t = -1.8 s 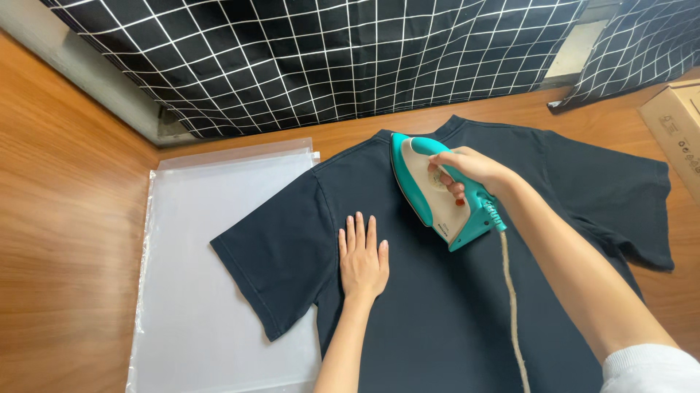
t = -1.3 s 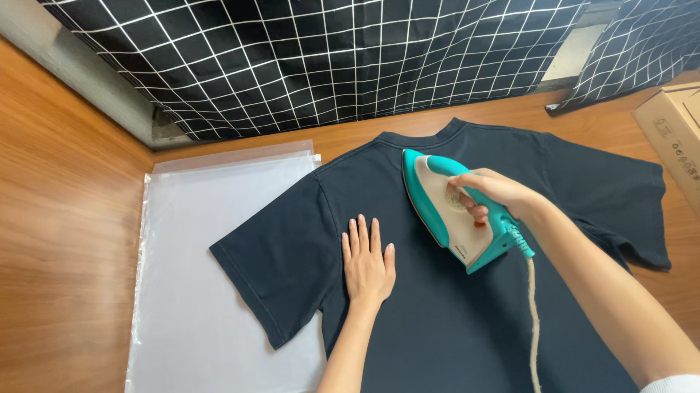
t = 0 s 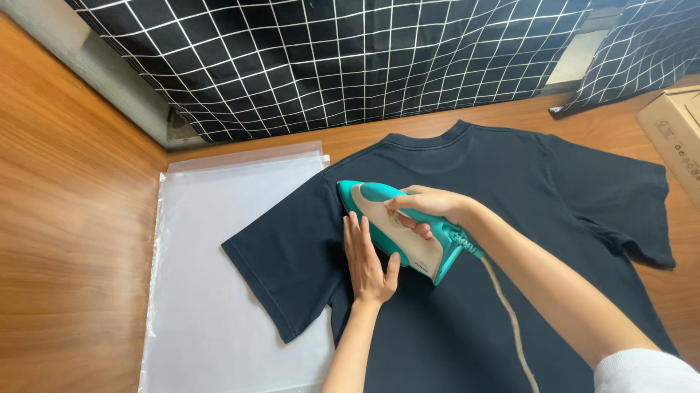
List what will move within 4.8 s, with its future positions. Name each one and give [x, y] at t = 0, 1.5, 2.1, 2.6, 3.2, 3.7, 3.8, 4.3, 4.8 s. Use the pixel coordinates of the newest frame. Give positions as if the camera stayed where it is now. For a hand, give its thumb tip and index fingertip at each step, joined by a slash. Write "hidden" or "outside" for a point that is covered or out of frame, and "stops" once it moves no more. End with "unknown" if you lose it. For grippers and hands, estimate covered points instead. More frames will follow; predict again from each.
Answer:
teal and white clothes iron: [402, 229] [438, 196] [475, 213] [469, 225] [570, 270] [534, 262] [530, 253] [517, 189] [496, 216]
left hand: [398, 254]/[364, 218] [400, 243]/[376, 221] [400, 244]/[376, 221] [400, 243]/[377, 220] [398, 243]/[376, 219] [410, 239]/[391, 213] [412, 236]/[395, 210] stops
right hand: [389, 209]/[390, 217] [431, 163]/[432, 173] [471, 179]/[472, 191] [463, 191]/[465, 204] [574, 235]/[567, 251] [537, 229]/[535, 243] [524, 221]/[524, 235] [516, 150]/[513, 163] [493, 186]/[492, 198]

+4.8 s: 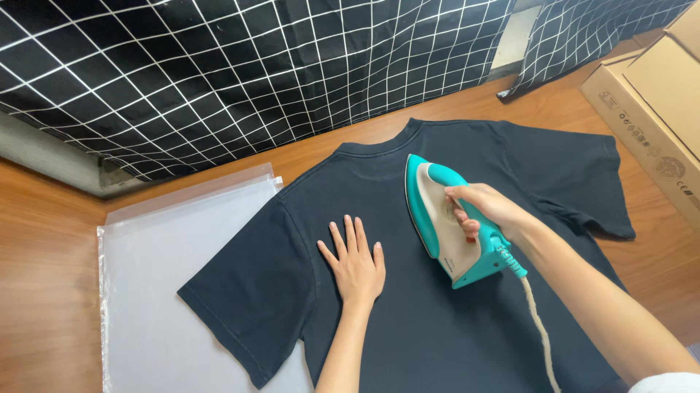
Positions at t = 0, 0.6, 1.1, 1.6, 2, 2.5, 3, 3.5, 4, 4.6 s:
teal and white clothes iron: [453, 221] [462, 218] [490, 182] [473, 218] [481, 184] [516, 273] [500, 251] [393, 278] [352, 253] [335, 243]
left hand: [379, 245]/[359, 221] [378, 246]/[359, 222] [379, 244]/[359, 220] [380, 245]/[360, 221] [380, 245]/[361, 221] [379, 246]/[358, 219] [380, 245]/[359, 222] [295, 247]/[282, 225] [276, 250]/[266, 231] [268, 251]/[258, 232]
right hand: [445, 191]/[447, 202] [454, 186]/[458, 200] [492, 141]/[490, 154] [478, 175]/[476, 187] [490, 138]/[486, 150] [508, 247]/[521, 264] [503, 215]/[501, 225] [378, 249]/[383, 256] [335, 222]/[340, 230] [316, 213]/[322, 221]

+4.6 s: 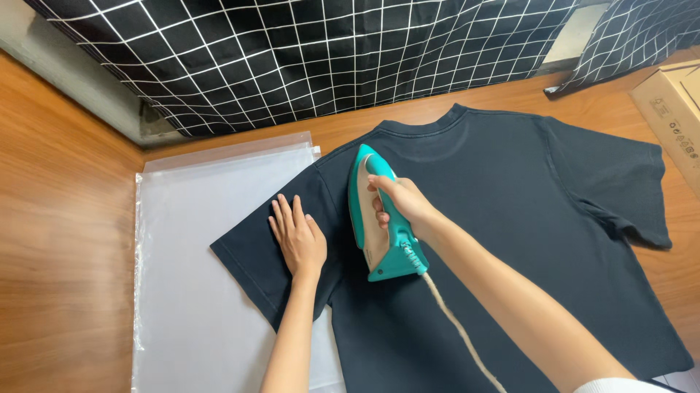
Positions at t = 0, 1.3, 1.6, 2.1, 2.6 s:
teal and white clothes iron: [381, 214] [381, 311] [414, 316] [568, 306] [564, 325]
left hand: [305, 217]/[296, 198] [302, 244]/[299, 223] [348, 244]/[342, 218] [395, 258]/[386, 233] [389, 257]/[384, 232]
right hand: [367, 181]/[369, 191] [364, 286]/[366, 292] [400, 293]/[401, 300] [573, 275]/[565, 281] [566, 305]/[576, 317]

